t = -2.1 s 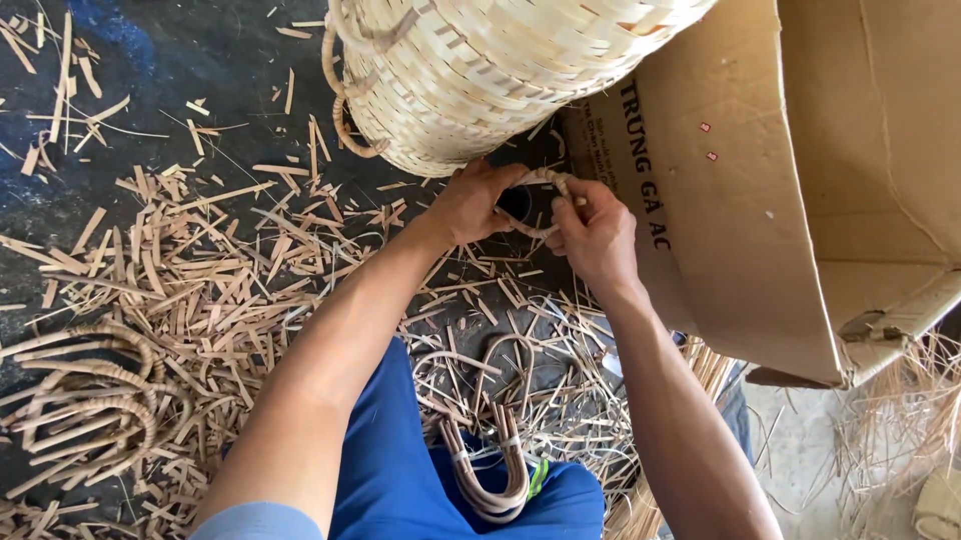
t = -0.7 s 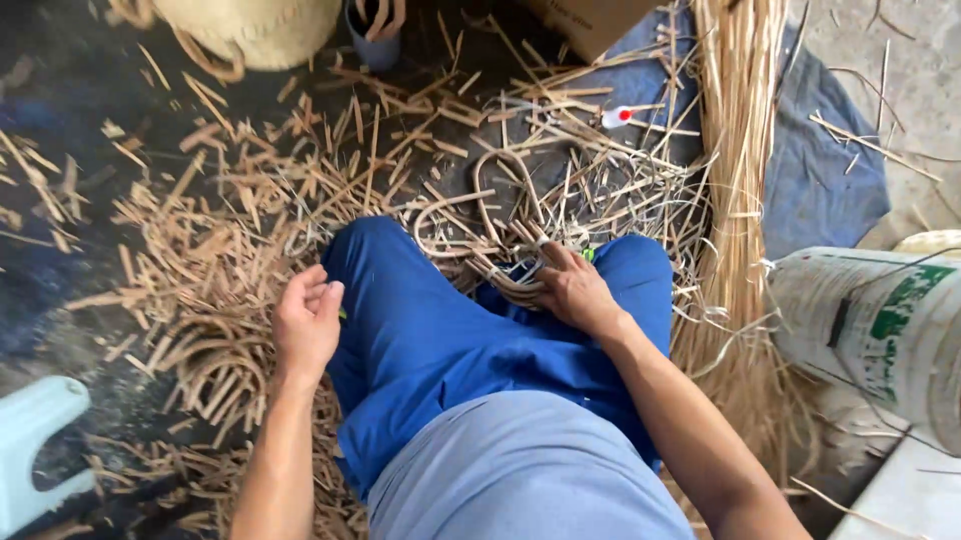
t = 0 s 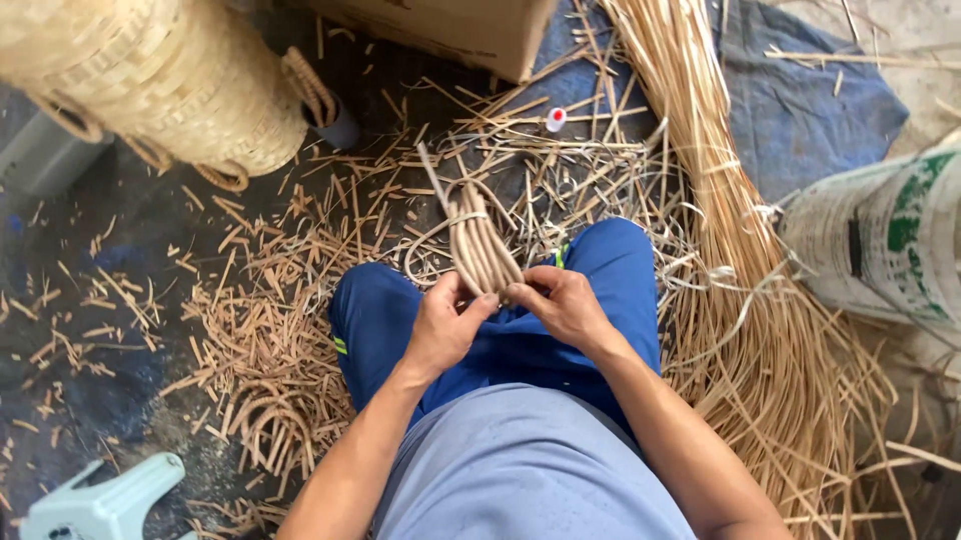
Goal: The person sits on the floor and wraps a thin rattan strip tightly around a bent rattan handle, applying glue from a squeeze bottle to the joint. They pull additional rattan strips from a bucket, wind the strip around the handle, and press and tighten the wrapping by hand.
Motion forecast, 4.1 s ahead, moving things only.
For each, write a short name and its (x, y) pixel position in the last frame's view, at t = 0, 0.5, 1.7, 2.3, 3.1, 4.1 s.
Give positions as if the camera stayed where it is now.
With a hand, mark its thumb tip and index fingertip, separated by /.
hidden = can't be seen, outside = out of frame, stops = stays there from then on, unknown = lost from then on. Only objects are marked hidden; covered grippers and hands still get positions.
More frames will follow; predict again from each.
tied bundle of U-shaped rattan handles: (480, 247) (498, 253) (514, 275) (471, 239) (480, 208) (480, 208)
single bent rattan handle: hidden hidden hidden hidden (386, 228) (746, 196)
left hand: (496, 298)/(492, 282) (476, 279)/(474, 279) (503, 305)/(493, 274) (475, 273)/(465, 249) (384, 249)/(392, 261) (745, 267)/(745, 232)
right hand: (512, 289)/(512, 286) (507, 302)/(520, 313) (524, 281)/(508, 302) (630, 279)/(616, 315) outside (826, 246)/(813, 243)

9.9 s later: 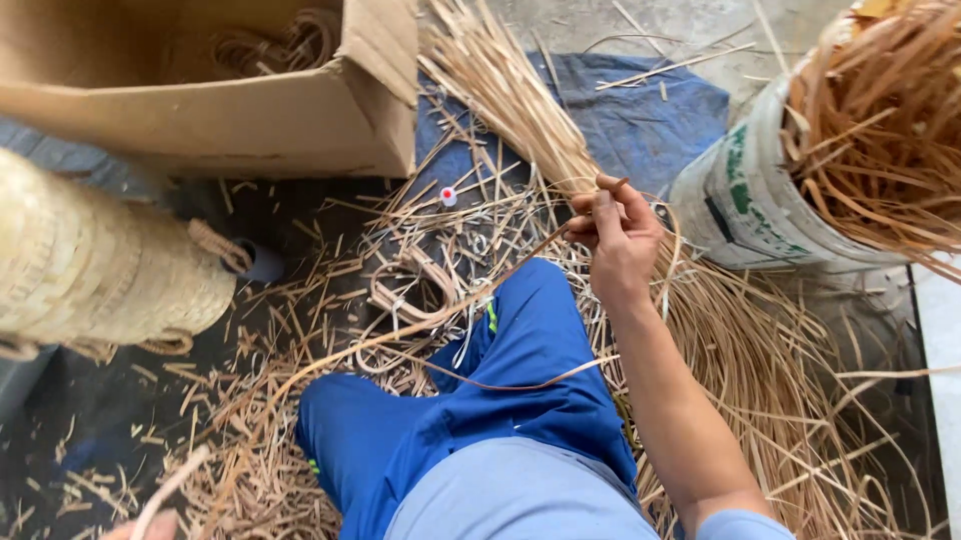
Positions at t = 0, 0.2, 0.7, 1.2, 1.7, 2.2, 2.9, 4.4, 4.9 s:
single bent rattan handle: (162, 495) (197, 442) (361, 405) (348, 445) (435, 438) (472, 437) (492, 439) hidden hidden
long thin rattan strip: (451, 312) (487, 388) (473, 397) (467, 390) (500, 393) (488, 289) (495, 294) hidden hidden
small glue bottle with red cap: (447, 197) (447, 197) (447, 197) (447, 197) (447, 197) (447, 197) (447, 197) (411, 209) (290, 206)
left hand: (162, 501)/(161, 505) (191, 468)/(182, 447) (371, 427)/(374, 397) (340, 409)/(349, 391) (433, 443)/(437, 424) (479, 453)/(468, 411) (493, 459)/(486, 440) unknown
right hand: (608, 195)/(603, 184) (526, 278)/(519, 252) (475, 333)/(453, 323) (501, 362)/(485, 343) (596, 276)/(571, 267) (540, 435)/(527, 425) (548, 450)/(521, 437) (436, 204)/(440, 189) (311, 198)/(317, 187)

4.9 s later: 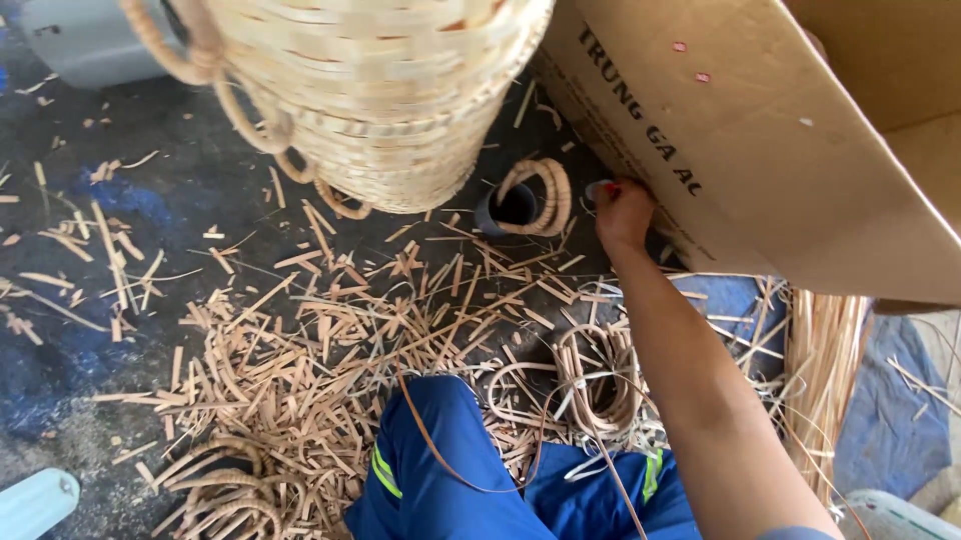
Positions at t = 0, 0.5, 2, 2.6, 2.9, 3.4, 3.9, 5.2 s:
small glue bottle with red cap: (599, 193) (622, 207) stops
right hand: (597, 186)/(611, 181) (605, 402)/(595, 378) outside outside outside outside outside outside

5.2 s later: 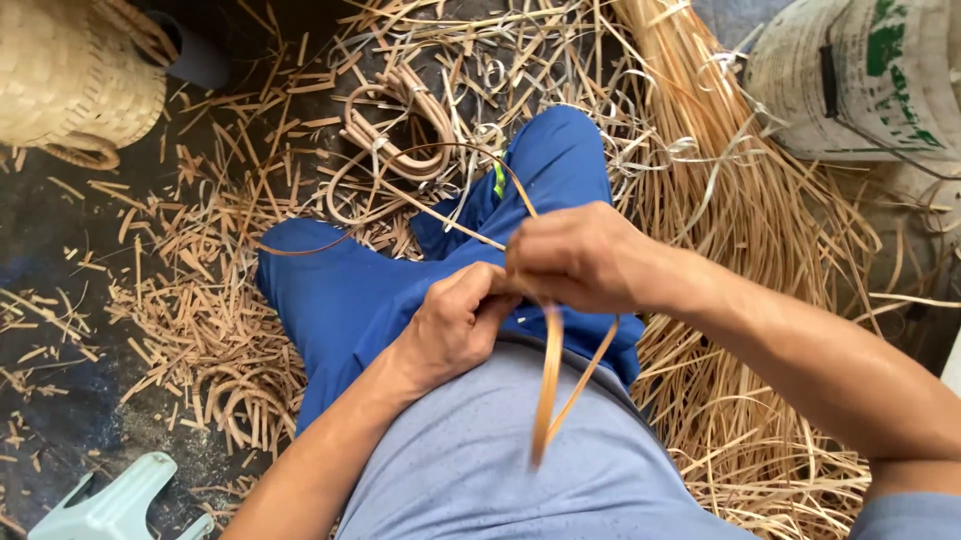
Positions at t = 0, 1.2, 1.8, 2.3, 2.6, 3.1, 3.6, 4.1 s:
single bent rattan handle: (508, 285) (487, 244) (130, 325) (487, 259) (485, 286) (486, 289) (490, 291) (482, 285)
long thin rattan strip: (550, 353) (498, 212) (495, 265) (674, 180) (562, 140) (511, 142) (570, 168) (575, 208)
left hand: (514, 300)/(511, 289) (476, 264)/(468, 262) outside (467, 237)/(466, 236) (474, 277)/(472, 282) (474, 285)/(476, 284) (480, 280)/(483, 282) (469, 281)/(471, 283)
right hand: (521, 286)/(518, 274) (551, 228)/(552, 215) unknown

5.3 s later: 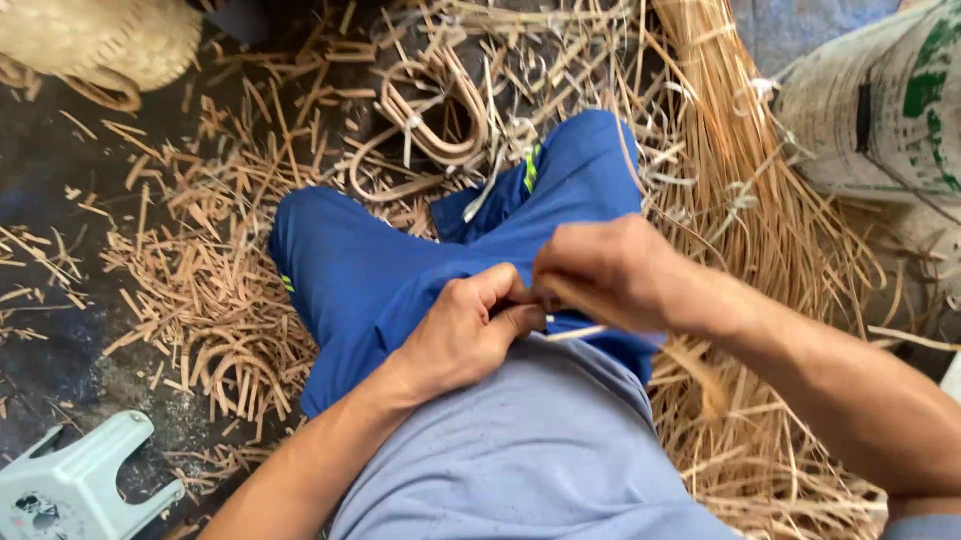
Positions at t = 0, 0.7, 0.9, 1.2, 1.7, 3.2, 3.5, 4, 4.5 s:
single bent rattan handle: (532, 312) (555, 313) (558, 312) (553, 304) (526, 280) (537, 291) (531, 290) (528, 277) (517, 304)
long thin rattan strip: (683, 360) (635, 228) (624, 230) (628, 192) (544, 324) (581, 270) (594, 222) (568, 345) (570, 384)
left hand: (535, 310)/(529, 309) (544, 316)/(550, 298) (548, 319)/(560, 299) (538, 306)/(549, 292) (520, 283)/(526, 280) (527, 297)/(534, 286) (520, 293)/(525, 290) (518, 283)/(522, 282) (535, 298)/(534, 297)
right hand: (545, 288)/(548, 277) (536, 287)/(551, 301) (538, 297)/(554, 307) (570, 277)/(592, 299) (614, 305)/(597, 284) (598, 301)/(626, 277) (691, 252)/(700, 228) (652, 307)/(639, 276) (551, 323)/(536, 305)

